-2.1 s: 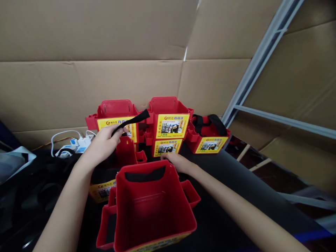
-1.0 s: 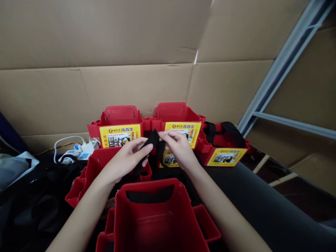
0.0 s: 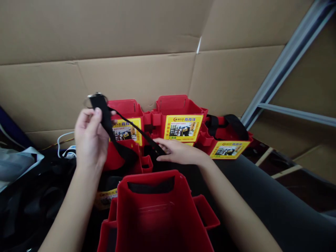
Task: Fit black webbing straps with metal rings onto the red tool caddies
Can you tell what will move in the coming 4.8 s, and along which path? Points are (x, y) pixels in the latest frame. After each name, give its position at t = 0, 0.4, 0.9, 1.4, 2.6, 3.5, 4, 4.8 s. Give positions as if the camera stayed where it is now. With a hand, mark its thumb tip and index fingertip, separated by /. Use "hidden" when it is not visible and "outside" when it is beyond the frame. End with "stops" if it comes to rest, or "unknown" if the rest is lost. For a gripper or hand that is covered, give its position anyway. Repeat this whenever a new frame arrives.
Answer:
black webbing strap with metal rings: (107, 119) (76, 126) (114, 131) (169, 134) (171, 151) (153, 138) (151, 134) (150, 139)
left hand: (105, 110)/(100, 116) (53, 105)/(53, 112) (123, 123)/(119, 122) (165, 143)/(164, 142) (166, 158)/(161, 152) (145, 140)/(135, 139) (154, 150)/(145, 148) (152, 148)/(148, 148)
right hand: (158, 157)/(151, 143) (165, 145)/(167, 150) (167, 145)/(164, 140) (168, 144)/(169, 150) (168, 155)/(169, 160) (167, 142)/(167, 148) (160, 142)/(156, 140) (155, 144)/(156, 144)

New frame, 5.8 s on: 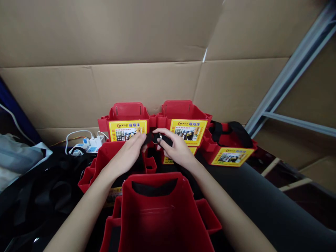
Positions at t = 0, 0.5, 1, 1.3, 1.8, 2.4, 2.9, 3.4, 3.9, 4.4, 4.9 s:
black webbing strap with metal rings: (152, 139) (156, 148) (154, 145) (154, 146) (149, 151) (150, 150) (152, 148) (152, 146) (152, 145) (153, 143) (156, 147)
right hand: (159, 139)/(154, 132) (158, 137)/(160, 136) (157, 139)/(153, 129) (158, 136)/(154, 141) (155, 138)/(156, 136) (156, 140)/(156, 138) (155, 142)/(156, 142) (157, 141)/(157, 142) (158, 142)/(156, 142) (160, 142)/(158, 143) (160, 141)/(161, 136)

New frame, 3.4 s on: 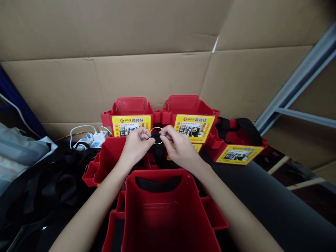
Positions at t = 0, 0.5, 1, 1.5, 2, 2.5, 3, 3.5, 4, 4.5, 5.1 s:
black webbing strap with metal rings: (156, 141) (156, 141) (158, 138) (161, 142) (160, 139) (161, 135) (160, 142) (170, 131) (170, 128) (159, 144) (162, 147)
left hand: (153, 140)/(151, 137) (152, 138)/(153, 137) (158, 141)/(159, 137) (156, 144)/(160, 139) (154, 141)/(159, 135) (154, 141)/(157, 134) (155, 141)/(163, 137) (151, 142)/(159, 137) (152, 146)/(165, 137) (157, 145)/(160, 139) (161, 147)/(163, 137)
right hand: (162, 136)/(161, 138) (163, 137)/(161, 138) (165, 138)/(162, 138) (165, 136)/(166, 131) (166, 135)/(163, 130) (169, 137)/(164, 129) (167, 139)/(162, 132) (190, 121)/(189, 115) (187, 119)/(172, 118) (165, 143)/(151, 139) (164, 144)/(167, 140)

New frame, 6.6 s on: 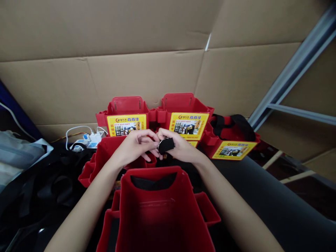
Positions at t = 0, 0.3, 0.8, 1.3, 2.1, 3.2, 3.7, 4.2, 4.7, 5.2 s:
black webbing strap with metal rings: (166, 145) (166, 142) (161, 148) (163, 142) (158, 142) (155, 144) (154, 145) (154, 142) (153, 135) (153, 131)
left hand: (159, 144)/(159, 141) (160, 146)/(158, 138) (155, 149)/(150, 148) (156, 142)/(155, 141) (152, 142)/(154, 142) (152, 147)/(150, 150) (151, 143)/(148, 141) (152, 141)/(151, 137) (136, 132)/(140, 130) (130, 125)/(134, 124)
right hand: (157, 144)/(165, 143) (156, 144)/(167, 140) (160, 145)/(164, 144) (160, 141)/(157, 138) (163, 142)/(158, 138) (158, 137)/(154, 135) (157, 146)/(153, 136) (156, 142)/(154, 131) (174, 137)/(168, 133) (182, 124)/(178, 124)

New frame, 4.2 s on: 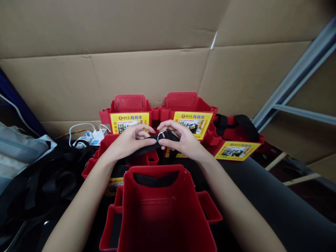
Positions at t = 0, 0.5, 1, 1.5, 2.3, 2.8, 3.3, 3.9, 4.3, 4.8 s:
black webbing strap with metal rings: (158, 141) (156, 133) (156, 129) (150, 208) (155, 209) (155, 207) (151, 204) (146, 196) (148, 202) (158, 210)
left hand: (155, 139)/(154, 135) (139, 130)/(143, 128) (134, 123)/(137, 122) (148, 191)/(161, 188) (123, 153)/(112, 170) (144, 206)/(136, 213) (134, 215)/(124, 212) (135, 194)/(136, 196) (127, 199)/(138, 205) (120, 188)/(124, 176)
right hand: (159, 140)/(157, 129) (177, 136)/(171, 132) (186, 122)/(181, 122) (176, 190)/(162, 200) (217, 177)/(204, 192) (179, 233)/(192, 247) (181, 240)/(176, 209) (183, 198)/(172, 195) (179, 214)/(167, 215) (193, 185)/(181, 166)

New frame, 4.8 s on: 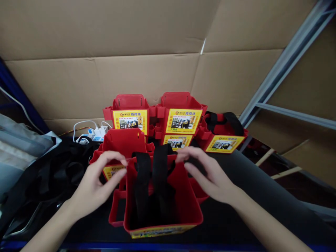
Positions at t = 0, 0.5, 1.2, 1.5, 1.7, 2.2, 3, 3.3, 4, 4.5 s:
red tool caddy with yellow label: (161, 198) (161, 198) (161, 198) (162, 196) (193, 191) (238, 151) stops
black webbing strap with metal rings: (156, 183) (156, 178) (235, 133) stops
red tool caddy with yellow label: (122, 151) (122, 151) (122, 151) (122, 151) (122, 151) (122, 151) (122, 151) (122, 151) (154, 170) (153, 177)
left hand: (125, 168)/(128, 160) (134, 157)/(136, 159) (122, 161)/(126, 154) (124, 212)/(128, 194) (144, 207)/(151, 182) (148, 208)/(159, 194) (146, 209)/(159, 193) (100, 160)/(92, 147) (121, 162)/(128, 162) (104, 185)/(107, 184)
right hand: (183, 164)/(174, 151) (171, 152)/(173, 159) (182, 153)/(180, 151) (180, 241)/(160, 225) (218, 215)/(200, 206) (257, 163)/(252, 159) (161, 183)/(154, 171) (161, 183)/(154, 171) (184, 167)/(178, 155) (186, 175)/(177, 161)

